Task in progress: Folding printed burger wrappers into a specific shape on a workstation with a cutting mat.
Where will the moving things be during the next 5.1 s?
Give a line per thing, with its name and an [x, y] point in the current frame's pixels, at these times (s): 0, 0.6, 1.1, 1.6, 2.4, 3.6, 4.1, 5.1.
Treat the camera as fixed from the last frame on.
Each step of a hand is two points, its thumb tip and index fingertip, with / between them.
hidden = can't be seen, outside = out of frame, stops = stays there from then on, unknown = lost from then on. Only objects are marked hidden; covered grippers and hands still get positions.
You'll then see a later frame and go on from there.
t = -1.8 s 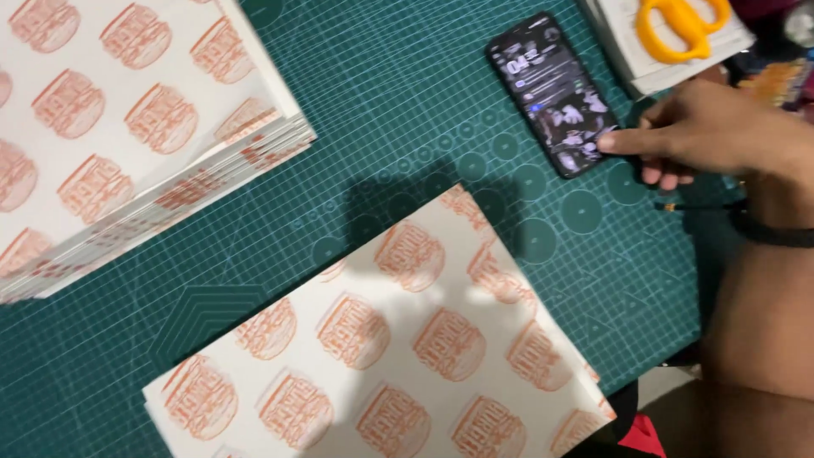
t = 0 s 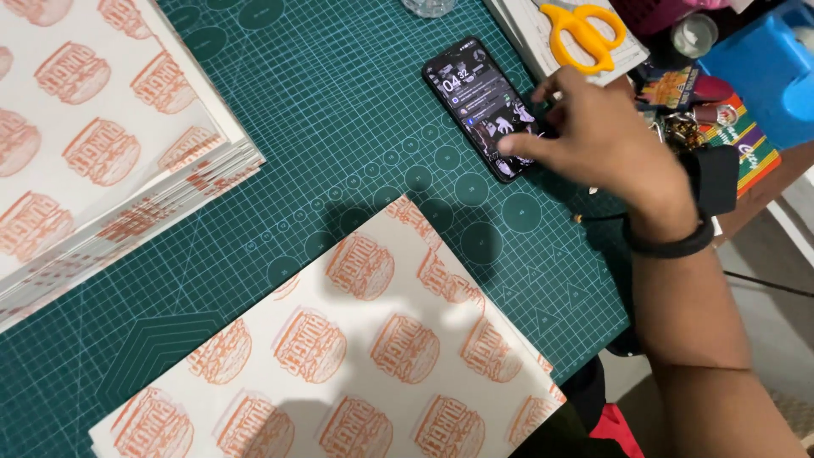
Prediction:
black smartphone: [487, 109] [421, 143] [216, 340] [260, 324] [280, 320] [290, 315] [287, 316] [275, 322]
right hand: [502, 149]/[541, 107] [451, 234]/[453, 96] [333, 411]/[256, 273] [340, 382]/[299, 316] [355, 391]/[309, 291] [360, 363]/[318, 290] [374, 368]/[314, 291] [353, 396]/[299, 306]

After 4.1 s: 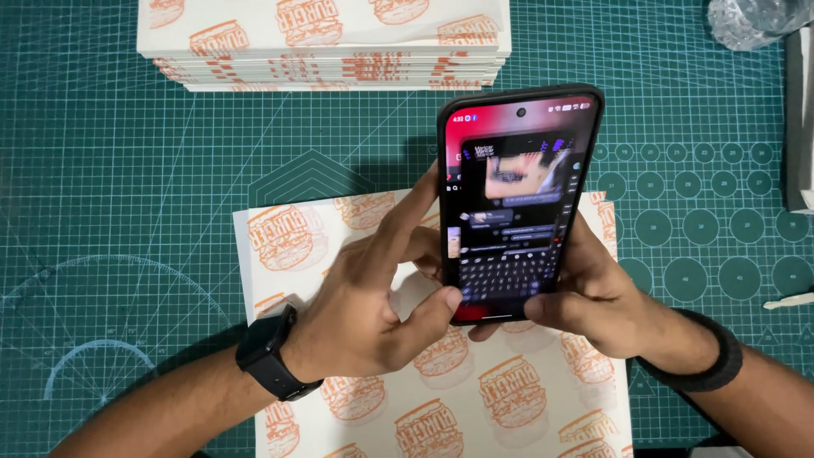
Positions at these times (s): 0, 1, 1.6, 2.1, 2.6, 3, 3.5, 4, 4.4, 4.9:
black smartphone: [514, 209] [502, 206] [499, 208] [496, 209] [512, 207] [520, 208] [508, 207] stops
left hand: [453, 296]/[431, 172] [459, 296]/[428, 171] [456, 295]/[427, 168] [466, 282]/[421, 165] [454, 311]/[438, 176] [459, 315]/[445, 182] [456, 308]/[428, 173] [455, 307]/[426, 173] [458, 302]/[429, 172] [450, 319]/[425, 167]
right hand: [526, 304]/[514, 207] [495, 314]/[502, 210] [510, 319]/[502, 225] [509, 323]/[510, 213] [514, 295]/[506, 216] [518, 289]/[506, 222] [535, 295]/[502, 214] [511, 320]/[504, 224] [517, 317]/[511, 213] [506, 320]/[507, 239]

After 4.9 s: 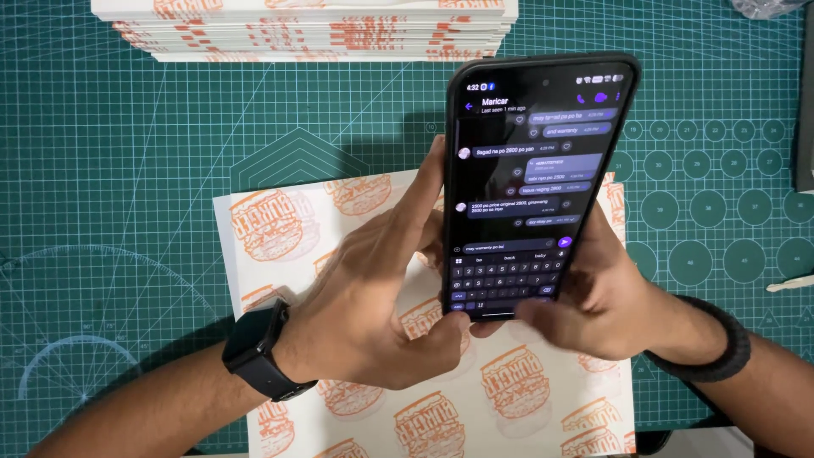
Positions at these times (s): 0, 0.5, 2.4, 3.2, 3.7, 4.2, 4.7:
black smartphone: [529, 191] [529, 191] [732, 104] [745, 116] stops
thin stack of burger wrappers: [427, 322] [427, 322] [427, 322] [460, 327] [469, 325] [453, 308] [454, 305]
left hand: [455, 311]/[429, 145] [466, 313]/[440, 146] [558, 417]/[554, 425] [514, 235]/[516, 163] [578, 213]/[583, 154] [503, 218]/[541, 224] [516, 216]/[554, 218]
right hand: [514, 310]/[517, 224] [561, 275]/[522, 186] [716, 149]/[729, 131] [613, 250]/[658, 183] [595, 243]/[639, 209] [606, 228]/[627, 201] [606, 225]/[622, 198]

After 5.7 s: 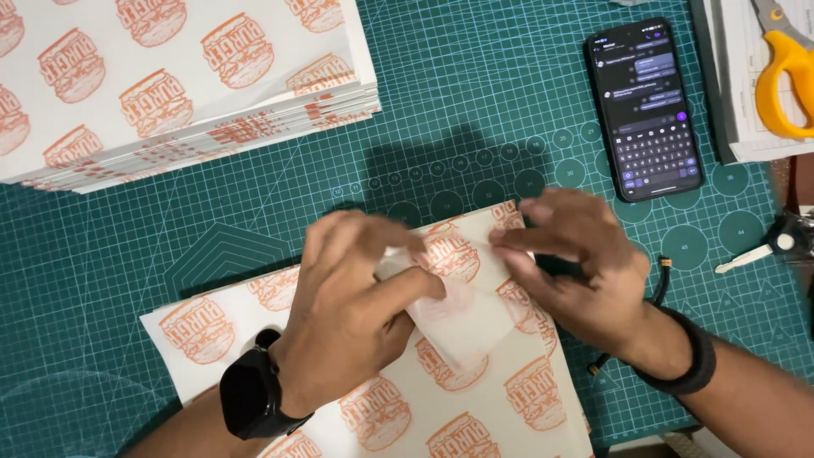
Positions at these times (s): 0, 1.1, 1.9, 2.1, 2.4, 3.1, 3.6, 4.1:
left hand: [401, 287]/[435, 290] [402, 291]/[432, 294] [392, 288]/[431, 290] [408, 278]/[435, 270] [396, 281]/[436, 279] [396, 285]/[434, 290] [397, 284]/[432, 270] [390, 295]/[433, 293]
right hand: [504, 258]/[539, 208] [500, 264]/[516, 232] [498, 269]/[511, 240] [505, 255]/[533, 206] [515, 267]/[527, 237] [510, 269]/[541, 252] [512, 260]/[525, 242] [492, 263]/[522, 229]

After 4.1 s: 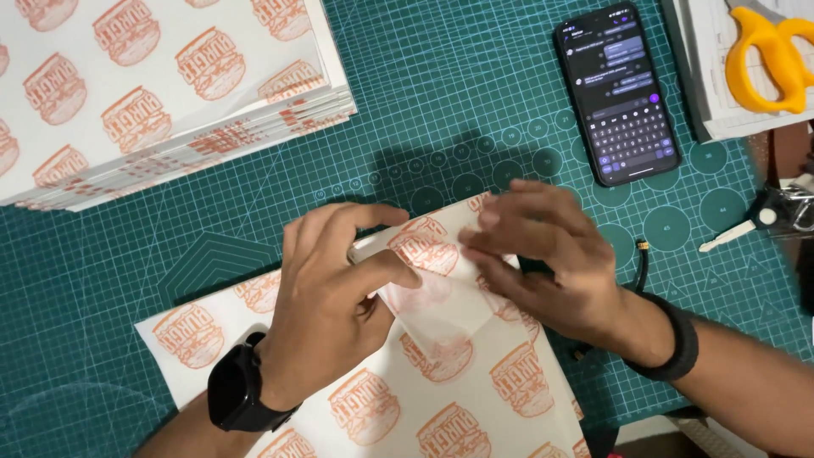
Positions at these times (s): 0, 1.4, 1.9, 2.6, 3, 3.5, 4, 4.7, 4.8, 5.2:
left hand: [370, 290]/[409, 286] [373, 290]/[410, 278] [381, 279]/[411, 284] [368, 287]/[416, 272] [379, 277]/[410, 281] [368, 289]/[412, 283] [370, 285]/[401, 267] [386, 273]/[411, 284] [383, 276]/[407, 260] [404, 277]/[407, 280]
right hand: [471, 255]/[493, 219] [483, 243]/[506, 199] [472, 264]/[498, 234] [470, 247]/[485, 216] [477, 238]/[497, 206] [485, 260]/[502, 234] [495, 242]/[505, 211] [497, 251]/[514, 228] [483, 240]/[509, 200] [484, 239]/[504, 199]

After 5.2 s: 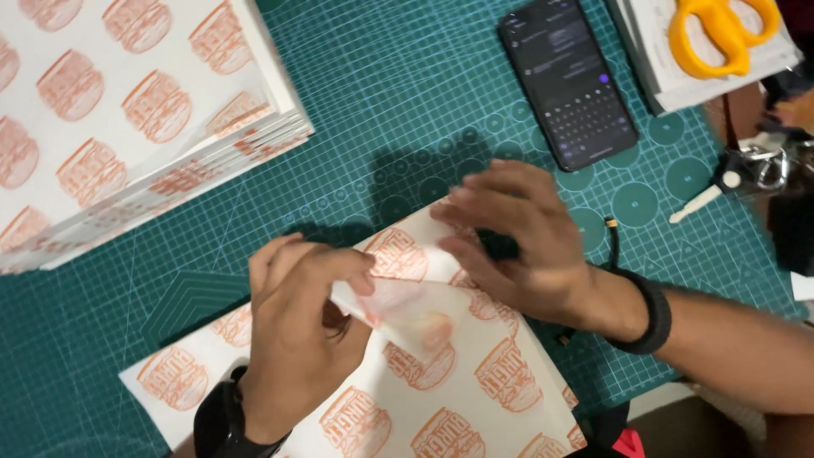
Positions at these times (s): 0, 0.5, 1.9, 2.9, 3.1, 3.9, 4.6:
thin stack of burger wrappers: [354, 389] [372, 390] [370, 386] [355, 391] [354, 392] [348, 395] [348, 395]
left hand: [372, 292]/[374, 295] [373, 292]/[385, 293] [367, 295]/[370, 293] [367, 292]/[385, 298] [353, 299]/[371, 294] [353, 297]/[372, 296] [361, 295]/[382, 299]
right hand: [449, 242]/[459, 202] [436, 245]/[439, 212] [454, 245]/[454, 221] [440, 249]/[440, 215] [449, 253]/[451, 225] [449, 252]/[461, 233] [447, 256]/[475, 261]

